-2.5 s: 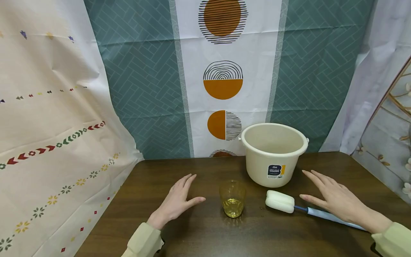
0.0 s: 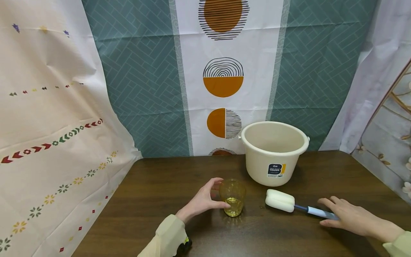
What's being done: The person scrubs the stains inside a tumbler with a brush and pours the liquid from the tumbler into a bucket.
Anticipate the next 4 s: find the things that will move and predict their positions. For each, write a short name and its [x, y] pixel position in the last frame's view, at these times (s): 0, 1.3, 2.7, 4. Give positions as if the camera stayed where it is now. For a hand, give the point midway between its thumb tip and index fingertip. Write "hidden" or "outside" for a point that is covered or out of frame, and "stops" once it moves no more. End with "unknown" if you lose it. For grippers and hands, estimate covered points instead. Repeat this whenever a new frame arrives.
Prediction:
sponge brush with blue handle: [315, 211] [314, 210] [314, 201] [302, 184]
right hand: [318, 214] [322, 220] [325, 210] [315, 188]

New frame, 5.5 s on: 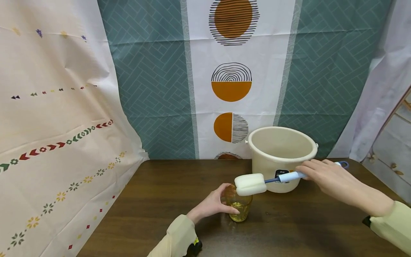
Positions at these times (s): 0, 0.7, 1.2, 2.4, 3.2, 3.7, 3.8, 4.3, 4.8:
sponge brush with blue handle: [288, 176] [282, 177] [276, 174] [265, 174] [259, 177] [254, 179] [253, 179] stops
right hand: [299, 177] [288, 172] [286, 169] [272, 166] [264, 169] [257, 169] [256, 169] stops

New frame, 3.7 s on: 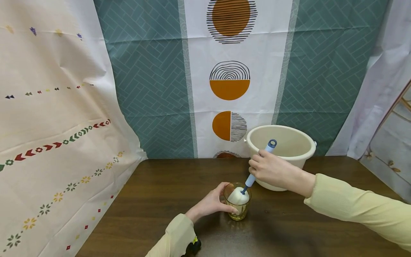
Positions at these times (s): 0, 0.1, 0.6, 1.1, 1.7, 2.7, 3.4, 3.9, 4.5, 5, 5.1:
sponge brush with blue handle: [252, 177] [252, 177] [250, 177] [249, 178] [250, 176] [252, 173] [252, 173] [252, 174] [250, 172] [249, 168] [249, 167]
right hand: [256, 167] [255, 167] [252, 166] [252, 167] [252, 166] [256, 163] [256, 163] [257, 166] [257, 164] [255, 159] [255, 158]

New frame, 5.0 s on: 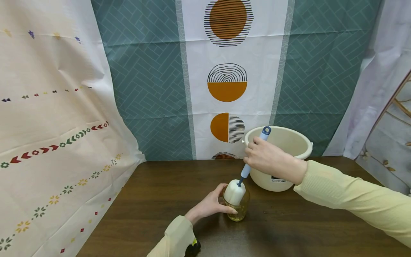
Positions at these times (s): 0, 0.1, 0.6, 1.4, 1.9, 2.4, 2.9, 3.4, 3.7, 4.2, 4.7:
sponge brush with blue handle: [247, 168] [247, 168] [252, 164] [256, 167] [257, 168] [257, 171] [255, 172] [250, 170] [248, 168] [250, 162] [253, 161]
right hand: [253, 159] [253, 159] [257, 159] [259, 160] [263, 162] [264, 163] [260, 163] [255, 161] [252, 159] [255, 153] [258, 155]

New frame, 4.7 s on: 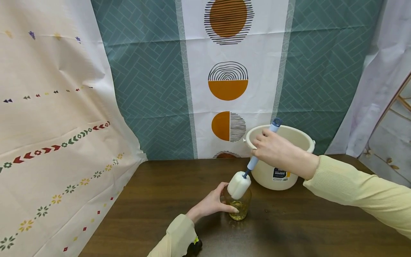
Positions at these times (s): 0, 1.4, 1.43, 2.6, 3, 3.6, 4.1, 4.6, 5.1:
sponge brush with blue handle: [254, 160] [261, 165] [261, 165] [257, 170] [254, 172] [251, 175] stops
right hand: [259, 154] [268, 159] [268, 159] [265, 164] [260, 165] [255, 168] [255, 170] [251, 170] [252, 169]

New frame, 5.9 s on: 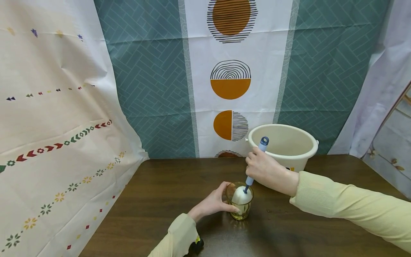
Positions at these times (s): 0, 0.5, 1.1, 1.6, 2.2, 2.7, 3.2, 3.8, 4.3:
sponge brush with blue handle: [251, 176] [252, 176] [254, 176] [253, 177] [249, 175] [250, 172] [253, 169] [257, 168] [258, 169]
right hand: [255, 169] [256, 169] [257, 167] [257, 168] [254, 168] [255, 163] [258, 161] [261, 162] [263, 162]

